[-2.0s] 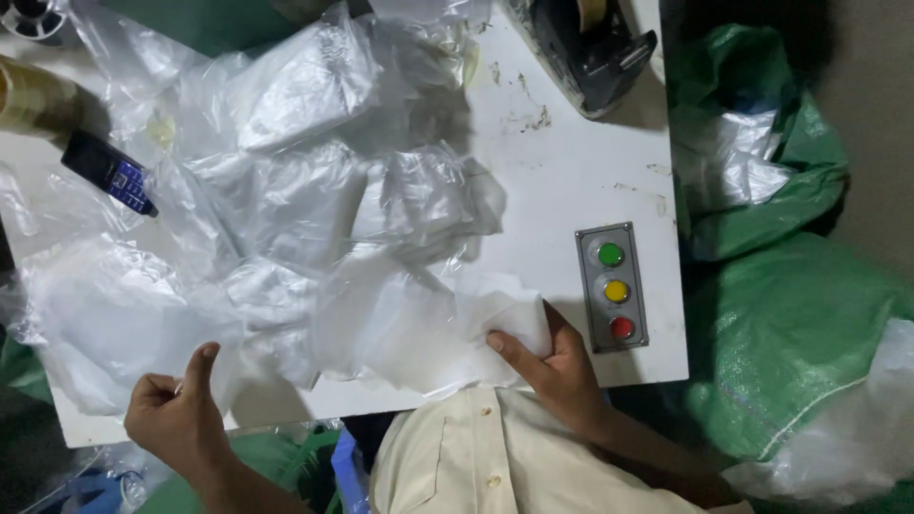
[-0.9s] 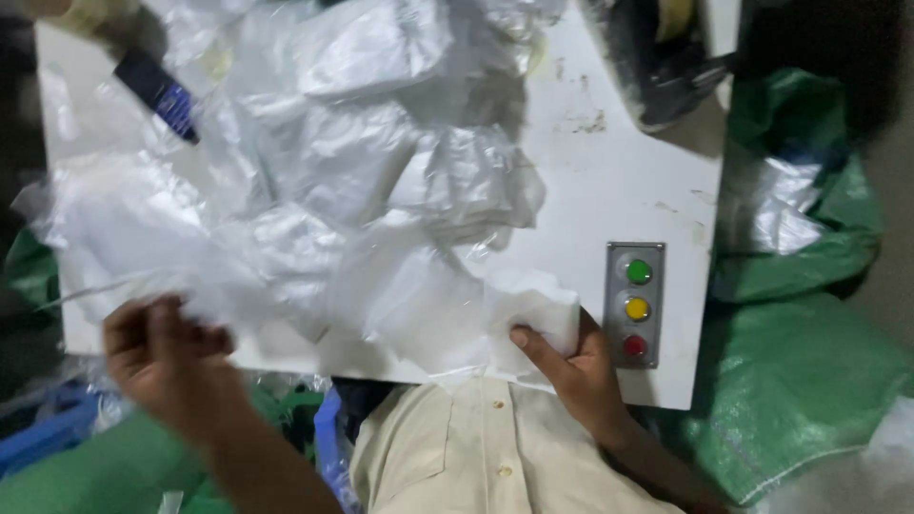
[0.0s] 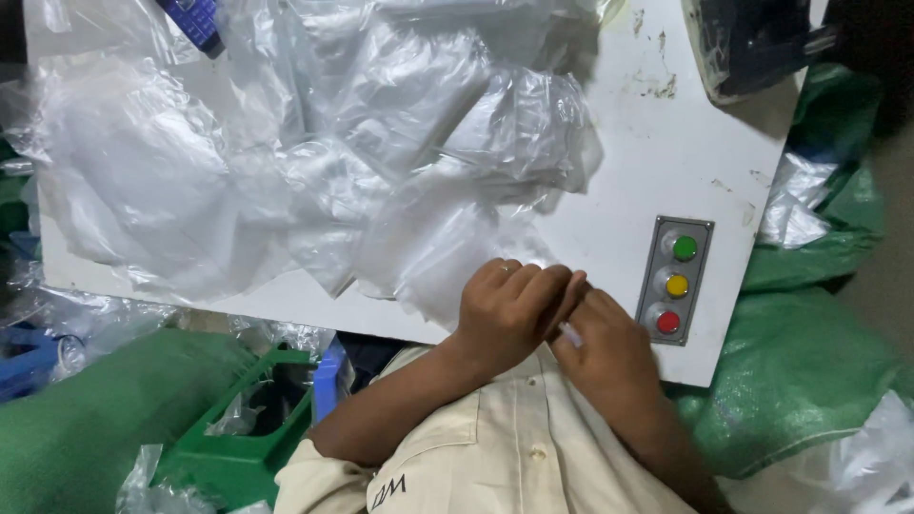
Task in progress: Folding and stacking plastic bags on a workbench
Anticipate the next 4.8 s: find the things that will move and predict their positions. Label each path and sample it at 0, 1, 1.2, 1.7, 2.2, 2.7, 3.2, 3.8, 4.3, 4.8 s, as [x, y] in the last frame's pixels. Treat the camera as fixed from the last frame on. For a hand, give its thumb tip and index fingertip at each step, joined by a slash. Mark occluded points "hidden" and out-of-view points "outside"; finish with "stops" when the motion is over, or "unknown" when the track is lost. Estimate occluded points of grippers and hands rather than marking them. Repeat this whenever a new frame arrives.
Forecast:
folded bundle of plastic bags: [567, 328] [640, 193] stops
single clear plastic bag: [521, 254] [650, 195] stops
small stack of translucent bags: [436, 250] [436, 250] [448, 266] [453, 265] [437, 285] [518, 326] [502, 348] [546, 254] [529, 258] [514, 256]
single clear plastic bag: hidden hidden hidden hidden hidden hidden hidden hidden [260, 190] [249, 238]
left hand: [570, 280]/[561, 272] [441, 331]/[392, 327] [440, 296]/[373, 274] [398, 269]/[400, 269] [410, 324]/[398, 303] [457, 371]/[451, 351] [455, 319]/[434, 323] [277, 263]/[277, 268] [285, 204]/[282, 198] [246, 269]/[251, 250]
right hand: [551, 320]/[557, 306] [507, 274]/[529, 225] [467, 288]/[497, 221] [468, 293]/[493, 221] [458, 294]/[477, 242] [515, 379]/[510, 297] [511, 372]/[504, 337] [513, 287]/[520, 254] [497, 290]/[508, 262] [483, 287]/[494, 266]

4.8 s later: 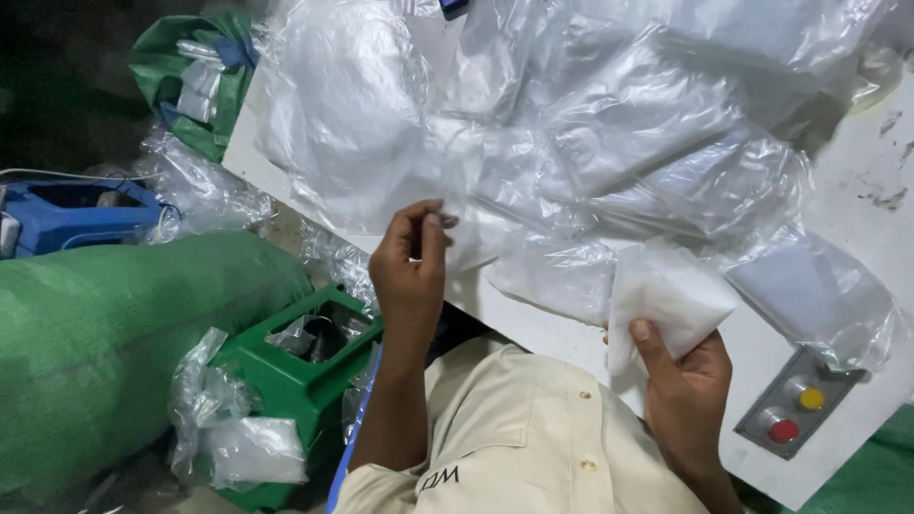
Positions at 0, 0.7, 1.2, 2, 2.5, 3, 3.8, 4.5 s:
folded bundle of plastic bags: [807, 293] [807, 293] [807, 293] [807, 293] [807, 293] [807, 293] [807, 293] [786, 305]
single clear plastic bag: [818, 300] [818, 300] [818, 300] [818, 300] [818, 300] [818, 300] [818, 300] [794, 309]
small stack of translucent bags: [667, 303] [797, 374] [855, 420] [801, 381] [669, 357] [665, 358] [719, 364] [802, 291]
single clear plastic bag: [446, 193] [664, 323] [712, 355] [615, 292] [623, 311] [655, 316] [714, 354] [810, 294]
left hand: [434, 219]/[440, 203] [608, 277]/[596, 257] [664, 316]/[667, 313] [626, 285]/[605, 284] [642, 322]/[631, 319] [685, 321]/[666, 331] [741, 404]/[747, 366] [656, 232]/[640, 198]
right hand: [638, 322]/[652, 305] [754, 384]/[759, 354] [797, 398]/[769, 409] [764, 374]/[797, 356] [662, 362]/[684, 338] [658, 360]/[648, 356] [691, 393]/[690, 374] [842, 336]/[864, 343]

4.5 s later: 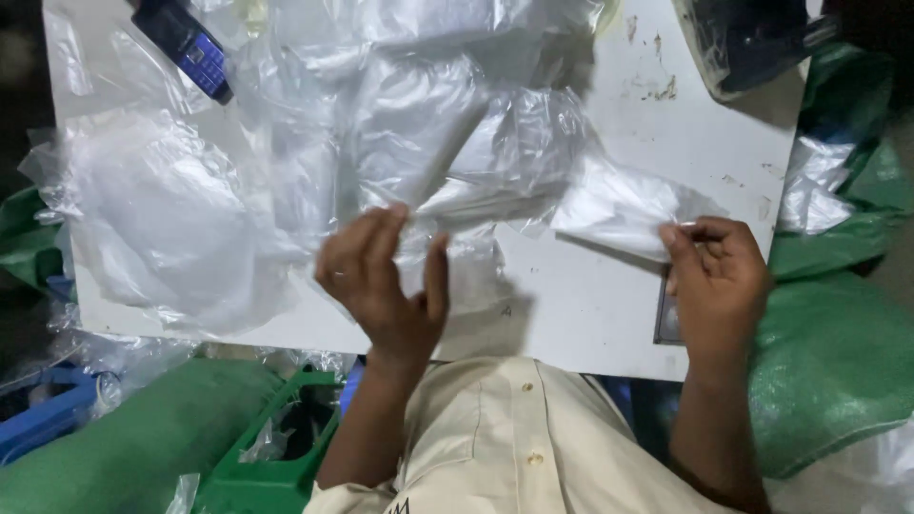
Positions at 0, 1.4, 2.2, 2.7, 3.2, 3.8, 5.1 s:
folded bundle of plastic bags: [628, 217] [559, 322] [564, 267] [567, 267] [581, 272] [584, 259] [625, 186]
single clear plastic bag: [636, 217] [559, 322] [569, 267] [572, 267] [587, 273] [590, 260] [625, 186]
small stack of translucent bags: [621, 204] [560, 321] [568, 264] [570, 262] [584, 268] [585, 255] [625, 186]
single clear plastic bag: [628, 204] [560, 321] [572, 265] [574, 262] [590, 269] [591, 256] [625, 186]
strip of clear tape: hidden hidden hidden outside [821, 36] [767, 115] hidden
left hand: [434, 230]/[397, 210] [551, 306]/[536, 301] [571, 305]/[569, 306] [574, 308]/[572, 312] [593, 315]/[589, 320] [601, 299]/[599, 307] outside
right hand: [666, 228]/[685, 227] [569, 300]/[574, 295] outside outside [840, 38]/[867, 33] [802, 121]/[798, 135] outside

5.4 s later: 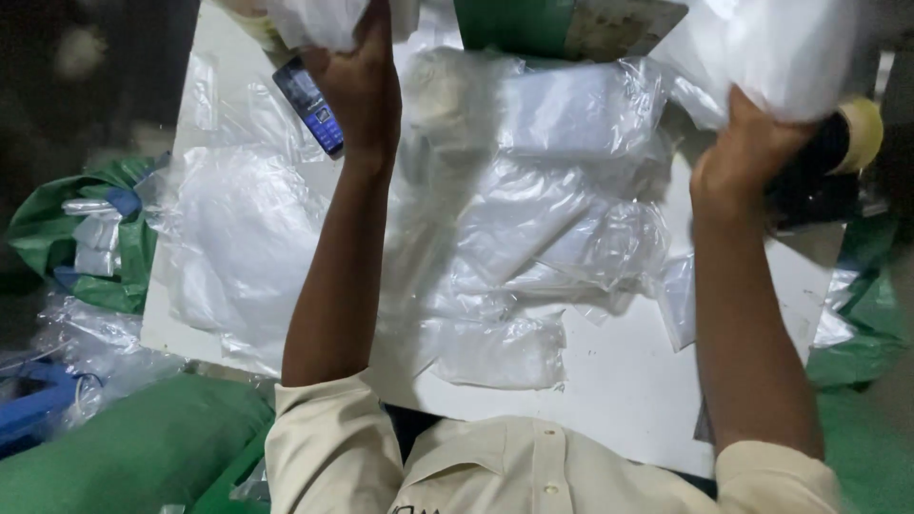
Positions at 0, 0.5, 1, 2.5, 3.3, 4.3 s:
stack of flat translucent bags: [336, 20] [619, 364] [621, 324] stops
long stack of translucent bags: [764, 50] [831, 319] [665, 481] [592, 427] [595, 428] [613, 437]
single clear plastic bag: hidden hidden hidden [289, 281] [307, 339] [539, 429]
left hand: [389, 12]/[329, 2] [607, 341]/[609, 319] [601, 483]/[600, 416] [331, 335]/[312, 319] [317, 364]/[309, 368] [525, 408]/[531, 422]
right hand: [721, 158]/[774, 164] [824, 341]/[874, 309] outside [574, 435]/[584, 410] [571, 435]/[587, 412] [581, 445]/[607, 421]

